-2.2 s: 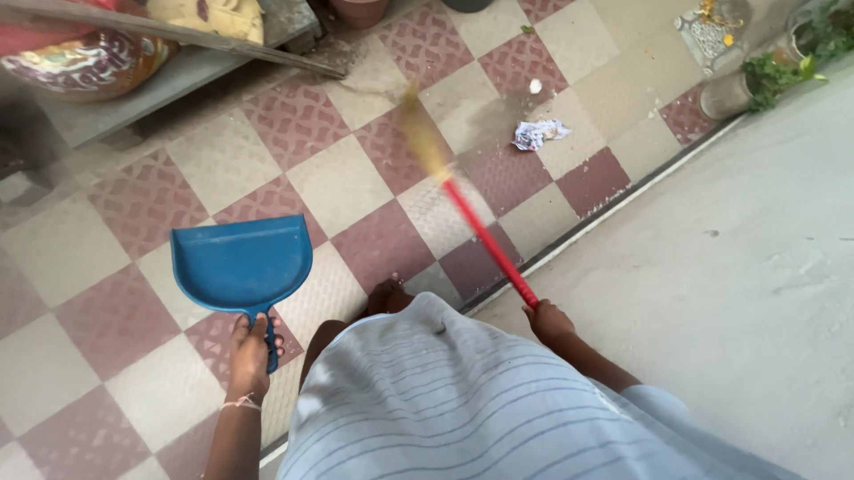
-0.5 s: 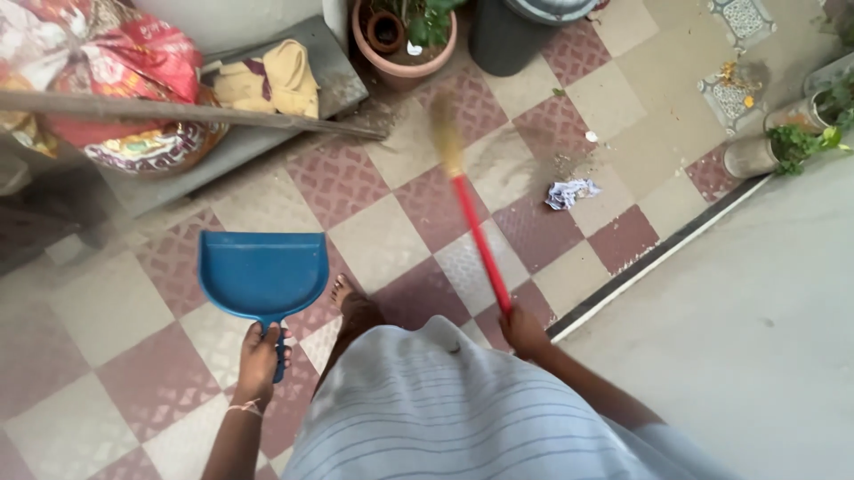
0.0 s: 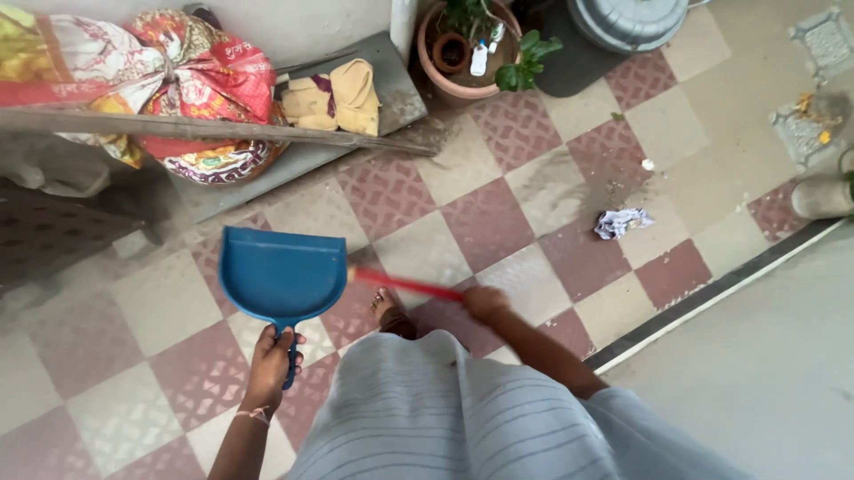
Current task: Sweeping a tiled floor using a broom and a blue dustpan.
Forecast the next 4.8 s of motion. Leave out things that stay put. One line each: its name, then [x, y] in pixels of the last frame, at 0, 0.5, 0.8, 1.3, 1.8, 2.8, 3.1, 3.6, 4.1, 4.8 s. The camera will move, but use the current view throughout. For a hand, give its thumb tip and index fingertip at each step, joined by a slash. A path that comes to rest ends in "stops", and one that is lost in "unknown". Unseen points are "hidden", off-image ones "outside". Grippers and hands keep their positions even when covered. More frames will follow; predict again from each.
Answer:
blue plastic dustpan: [283, 277] [299, 254] [329, 218] [355, 208] [361, 213] [351, 211] [337, 226] [328, 228] [393, 197] [523, 162]
red-handled grass broom: [387, 281] [478, 234] [550, 218] [497, 159] [561, 153] [519, 178] [489, 199] [514, 202] [601, 204] [636, 238]
left hand: [289, 331]/[293, 334] [299, 302]/[304, 306] [333, 270]/[335, 273] [361, 258]/[363, 261] [374, 261]/[377, 266] [359, 269]/[361, 273] [347, 278]/[348, 284] [335, 280]/[336, 285] [383, 248]/[382, 254] [500, 204]/[497, 208]
right hand: [467, 304]/[472, 301] [535, 305]/[545, 310] [569, 294]/[578, 310] [546, 205]/[552, 213] [630, 207]/[626, 218] [547, 248]/[553, 246] [544, 259]/[547, 267] [558, 277]/[568, 273] [589, 267]/[594, 271] [673, 313]/[684, 331]

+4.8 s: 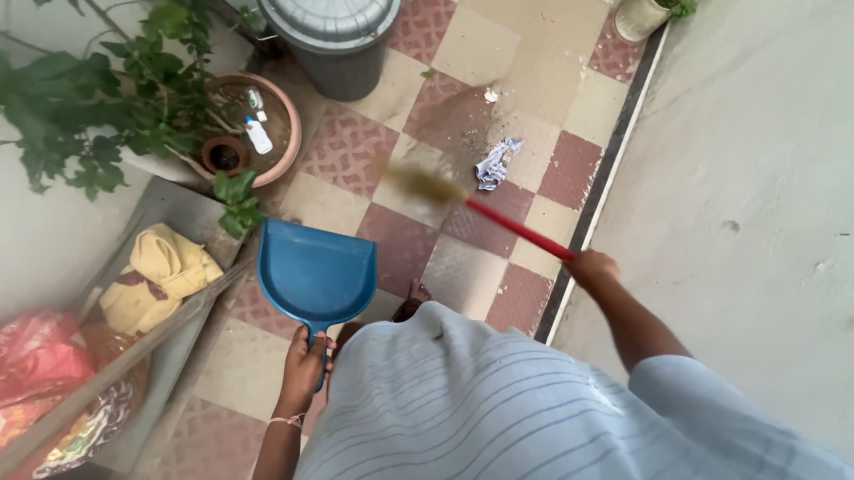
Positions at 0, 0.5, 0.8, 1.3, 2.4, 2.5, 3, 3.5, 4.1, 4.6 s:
blue plastic dustpan: [316, 276] [349, 230] [336, 196] [277, 133] [301, 160] [299, 166] [322, 198] [390, 174] [434, 82] [416, 85]
red-handled grass broom: [490, 215] [413, 254] [433, 173] [407, 106] [381, 189] [370, 168] [448, 197] [521, 217] [466, 316] [434, 229]
left hand: [322, 334]/[324, 336] [339, 275]/[341, 275] [322, 242]/[327, 243] [264, 183]/[273, 188] [282, 207]/[288, 212] [282, 219]/[287, 224] [307, 253]/[311, 258] [361, 216]/[361, 223] [396, 110]/[395, 117] [371, 100]/[370, 107]
right hand: [559, 263]/[579, 269] [460, 273]/[473, 274] [488, 232]/[502, 236] [486, 138]/[494, 162] [412, 214]/[416, 211] [436, 211]/[438, 211] [488, 294]/[499, 294] [581, 278]/[592, 284] [402, 441]/[403, 451] [378, 277]/[376, 294]

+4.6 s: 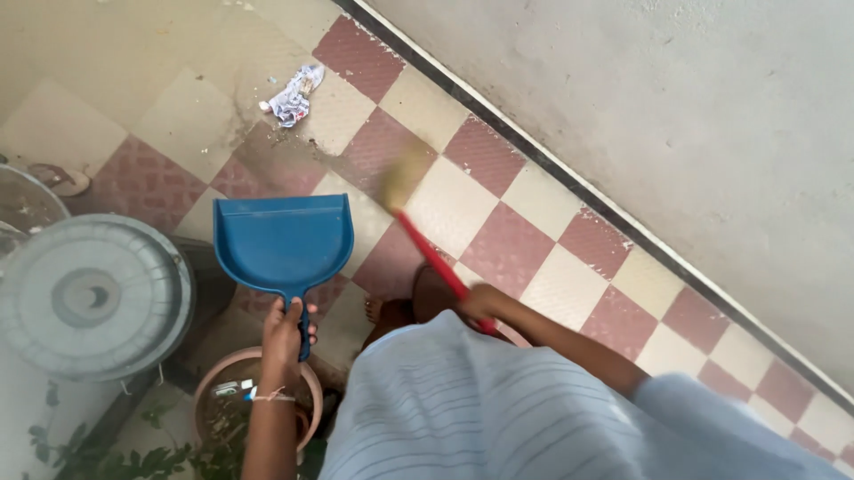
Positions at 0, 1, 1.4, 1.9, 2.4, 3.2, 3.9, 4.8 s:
blue plastic dustpan: [284, 245] [337, 210] [340, 207] [333, 207] [345, 179] [294, 65] [242, 67] [400, 157]
red-handled grass broom: [422, 244] [587, 295] [464, 187] [537, 219] [445, 113] [377, 18] outside [349, 54]
left hand: [295, 299]/[301, 300] [331, 268]/[334, 270] [334, 262]/[338, 267] [338, 259]/[341, 262] [358, 231]/[361, 235] [314, 112]/[319, 116] [294, 92]/[301, 95] [445, 138]/[446, 137]
right hand: [461, 311]/[475, 315] [578, 339]/[582, 343] [506, 267]/[520, 274] [544, 289]/[548, 291] [524, 176]/[526, 178] [481, 79]/[472, 68] outside outside

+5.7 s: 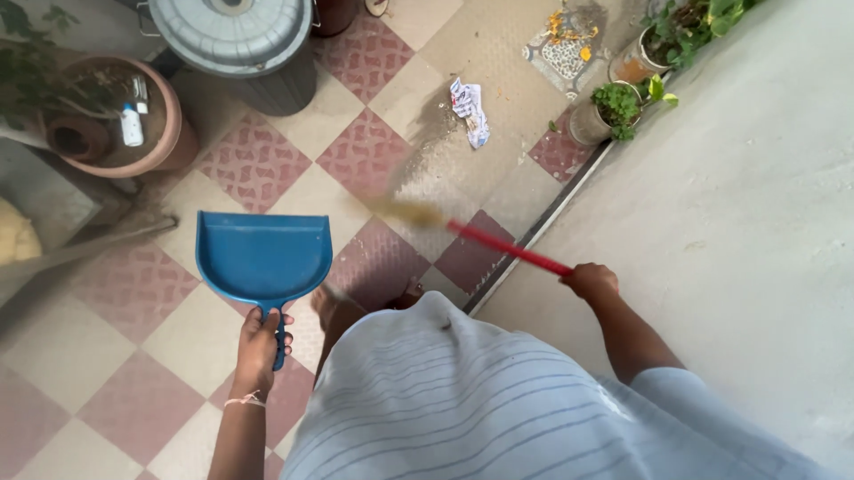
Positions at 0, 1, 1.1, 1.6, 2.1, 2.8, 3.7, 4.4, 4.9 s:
blue plastic dustpan: [264, 259] [190, 163] [185, 160] [196, 87] [241, 38] outside outside outside outside
red-handled grass broom: [474, 235] [398, 158] [418, 141] [326, 138] [414, 67] [433, 50] outside outside outside
left hand: [275, 310]/[280, 311] [191, 212]/[198, 214] [184, 205]/[190, 210] [198, 139]/[204, 145] [242, 83]/[247, 91] [252, 44]/[256, 53] outside outside outside
right hand: [558, 280]/[577, 280] [449, 223]/[463, 242] [449, 210]/[462, 234] [391, 190]/[391, 186] [467, 127]/[484, 152] [474, 108]/[480, 134] [442, 45]/[434, 64] outside/[519, 4] outside

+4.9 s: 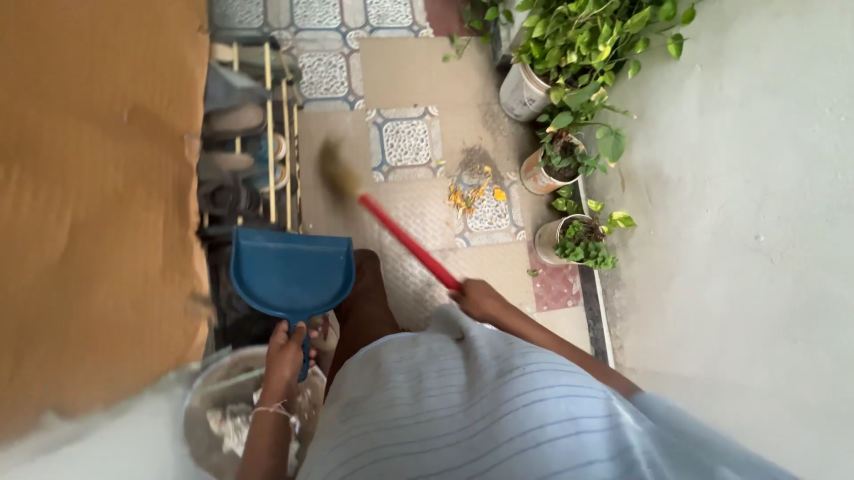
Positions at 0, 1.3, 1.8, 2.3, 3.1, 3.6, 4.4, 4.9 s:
blue plastic dustpan: [292, 275] [232, 10] outside outside outside outside outside outside
red-handled grass broom: [391, 225] outside outside [468, 105] [441, 60] [505, 59] [470, 53] [442, 120]
orange flower scraps: [474, 196] [474, 196] [474, 196] [474, 196] [474, 147] [476, 173] stops
left hand: [301, 321]/[305, 323] [237, 48]/[243, 55] outside outside outside outside outside outside
right hand: [450, 294]/[463, 299] [371, 51]/[383, 59] [466, 47]/[465, 60] [426, 157]/[412, 159] [360, 50]/[337, 52] [462, 70]/[452, 80] [408, 61]/[386, 72] [359, 122]/[339, 132]

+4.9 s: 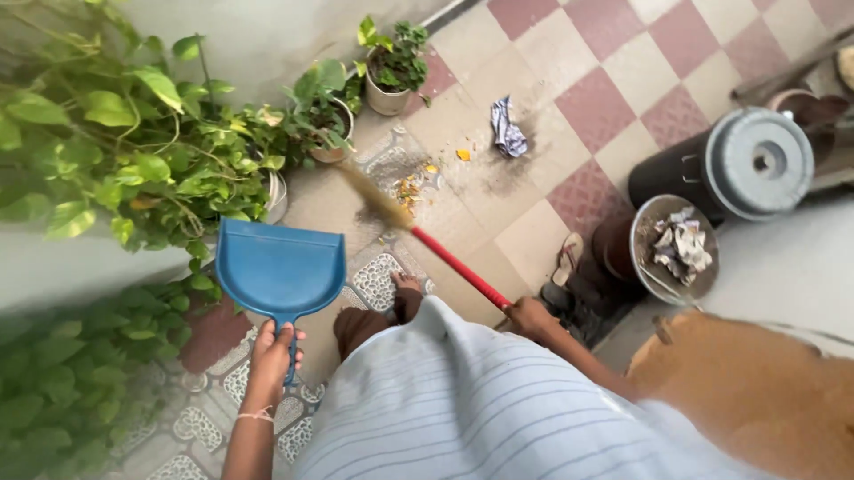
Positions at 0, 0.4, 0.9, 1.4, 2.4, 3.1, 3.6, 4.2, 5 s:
blue plastic dustpan: [280, 271] [284, 256] [281, 271] [299, 264] [374, 267] [350, 213] [303, 170] [341, 130] [386, 84]
red-handled grass broom: [432, 245] [399, 285] [463, 274] [461, 311] [474, 311] [495, 221] [420, 174] [465, 149] [473, 205]
orange flower scraps: [412, 187] [412, 187] [465, 182] [500, 169] stops
left hand: [290, 325]/[294, 328] [283, 311]/[286, 315] [272, 327]/[274, 330] [291, 321]/[293, 322] [367, 319]/[369, 321] [344, 260]/[347, 263] [293, 214]/[296, 219] [321, 174]/[323, 179] [361, 122]/[360, 128]
right hand: [505, 309]/[517, 318] [474, 337]/[488, 343] [487, 366]/[501, 382] [529, 368]/[544, 368] [545, 343]/[556, 341] [560, 292]/[556, 318] [483, 238]/[494, 249] [478, 240]/[486, 244] [515, 269]/[523, 283]

